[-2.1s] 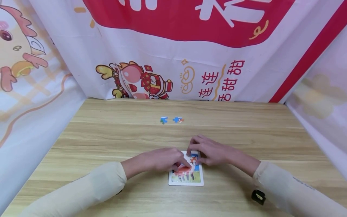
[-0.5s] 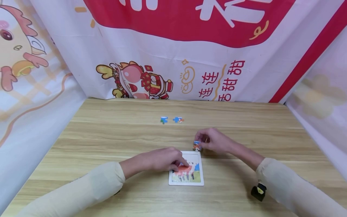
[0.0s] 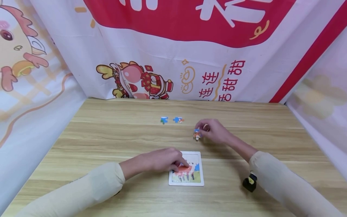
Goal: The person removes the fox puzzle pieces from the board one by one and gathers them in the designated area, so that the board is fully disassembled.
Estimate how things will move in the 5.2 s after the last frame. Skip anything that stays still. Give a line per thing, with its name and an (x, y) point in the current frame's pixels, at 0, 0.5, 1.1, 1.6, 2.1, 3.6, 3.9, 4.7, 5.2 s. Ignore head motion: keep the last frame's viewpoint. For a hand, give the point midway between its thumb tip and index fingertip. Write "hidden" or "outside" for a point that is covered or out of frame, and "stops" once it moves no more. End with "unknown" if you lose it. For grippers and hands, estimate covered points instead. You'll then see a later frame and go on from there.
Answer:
blue and orange fox-face puzzle piece: (197, 134) (193, 126) (191, 119) stops
left hand: (182, 168) (182, 168) (182, 168) (182, 168) (182, 168) (174, 167) stops
right hand: (194, 131) (191, 123) (188, 117) (189, 118) (188, 118) (189, 162) (188, 172) (186, 174) (185, 174)

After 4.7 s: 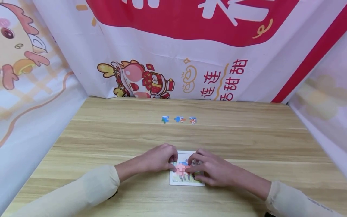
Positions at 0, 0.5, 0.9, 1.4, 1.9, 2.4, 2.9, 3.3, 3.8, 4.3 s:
orange puzzle piece with dark green edge: (178, 167) (179, 167) (179, 167) (179, 167) (179, 167) (179, 167) (174, 153) (167, 139) (166, 131) (166, 129)
left hand: (174, 166) (174, 166) (173, 166) (173, 166) (173, 165) (172, 164) (169, 151) (164, 135) (161, 129) (161, 127)

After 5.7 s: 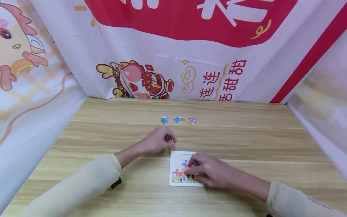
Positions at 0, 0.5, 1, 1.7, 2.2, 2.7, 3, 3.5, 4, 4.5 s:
orange puzzle piece with blue and white tab: (185, 166) (185, 166) (186, 167) (186, 168) (186, 167) (184, 162) (184, 151) (182, 137) (180, 131) (179, 130)
left hand: (173, 143) (180, 160) (183, 165) (183, 165) (182, 163) (182, 156) (182, 145) (179, 132) (177, 126) (177, 126)
right hand: (186, 175) (191, 178) (191, 186) stops

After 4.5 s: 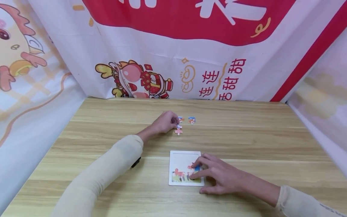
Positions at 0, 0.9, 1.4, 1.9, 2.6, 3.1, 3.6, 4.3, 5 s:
left hand: (176, 126) (175, 125) (176, 137) (179, 170) (184, 178) stops
right hand: (191, 184) (190, 184) (191, 184) (193, 176) (194, 171) (191, 166) stops

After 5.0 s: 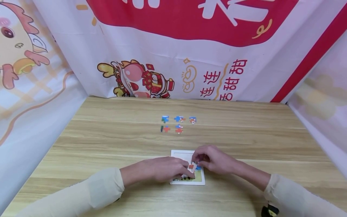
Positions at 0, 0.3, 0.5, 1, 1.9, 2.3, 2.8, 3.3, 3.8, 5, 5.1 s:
white and blue puzzle piece with orange tab: (195, 167) (195, 167) (195, 167) (196, 166) (197, 149) (197, 143) (196, 135) (194, 130) stops
right hand: (192, 163) (192, 163) (192, 163) (193, 161) (195, 146) (195, 139) (194, 131) (193, 127) (191, 126) stops

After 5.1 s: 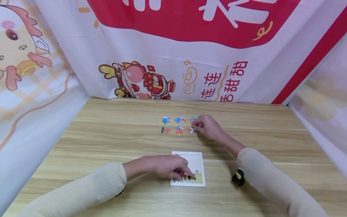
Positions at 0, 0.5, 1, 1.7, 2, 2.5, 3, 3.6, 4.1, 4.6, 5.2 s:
yellow-green and orange corner puzzle piece: (177, 180) (177, 180) (177, 180) (178, 177) (178, 177) (178, 177) (178, 177) (178, 177) (177, 169) (167, 151) (163, 142)
left hand: (185, 178) (181, 173) (178, 175) (177, 175) (177, 174) (176, 174) (177, 174) (177, 171) (176, 164) (167, 146) (163, 138)
right hand: (190, 127) (193, 137) (193, 160) (190, 180) stops

